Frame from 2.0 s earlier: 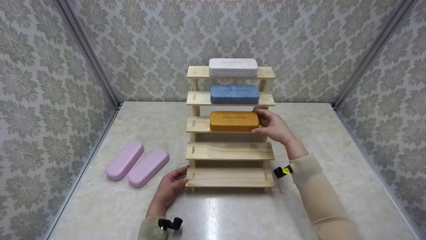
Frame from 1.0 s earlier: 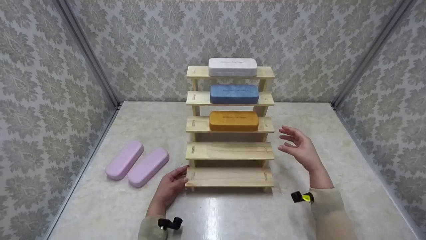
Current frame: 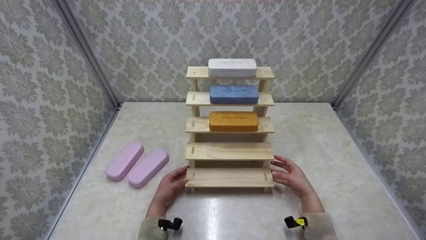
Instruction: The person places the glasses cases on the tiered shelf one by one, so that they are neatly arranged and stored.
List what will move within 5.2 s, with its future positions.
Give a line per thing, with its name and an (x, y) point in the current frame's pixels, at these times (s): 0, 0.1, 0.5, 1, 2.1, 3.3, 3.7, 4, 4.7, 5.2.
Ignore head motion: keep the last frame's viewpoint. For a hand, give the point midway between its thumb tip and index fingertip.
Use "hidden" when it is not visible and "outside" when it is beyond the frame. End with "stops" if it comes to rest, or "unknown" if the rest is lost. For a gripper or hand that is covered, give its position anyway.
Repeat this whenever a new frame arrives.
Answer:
left hand: (185, 172) (185, 172) (185, 172) (185, 172) (146, 163) (133, 172) (134, 173) (134, 171) stops
right hand: (269, 163) (268, 164) (264, 168) stops

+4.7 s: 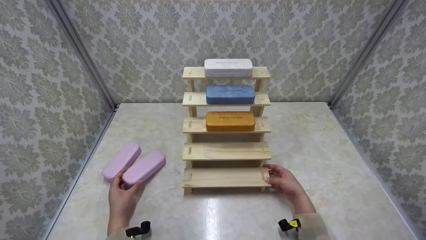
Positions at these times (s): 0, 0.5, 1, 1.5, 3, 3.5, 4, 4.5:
pink glasses case: (144, 167) (144, 166) (149, 159) (164, 153) (229, 148) stops
left hand: (130, 173) (130, 171) (134, 164) (147, 158) (212, 145) stops

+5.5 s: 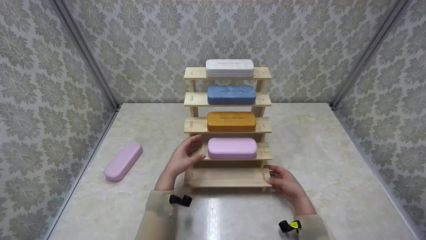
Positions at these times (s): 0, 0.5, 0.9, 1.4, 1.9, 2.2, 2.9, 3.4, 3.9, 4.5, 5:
pink glasses case: (123, 161) (123, 161) (123, 161) (123, 161) (123, 161) (123, 161) (123, 160) (123, 161) (125, 160) (130, 159) (134, 153)
left hand: (199, 145) (182, 143) (161, 145) (128, 148) (100, 160) (103, 163) (109, 168) (110, 167) (113, 165) (117, 164) (120, 160)

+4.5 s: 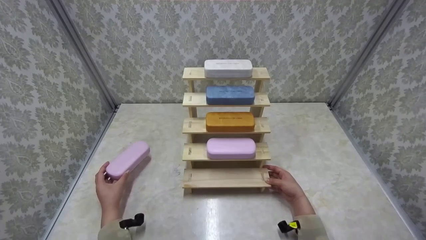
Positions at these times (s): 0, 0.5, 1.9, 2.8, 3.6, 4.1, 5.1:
pink glasses case: (128, 160) (132, 154) (178, 158) (217, 172) (229, 174) stops
left hand: (116, 165) (118, 161) (160, 160) (197, 170) (213, 171) stops

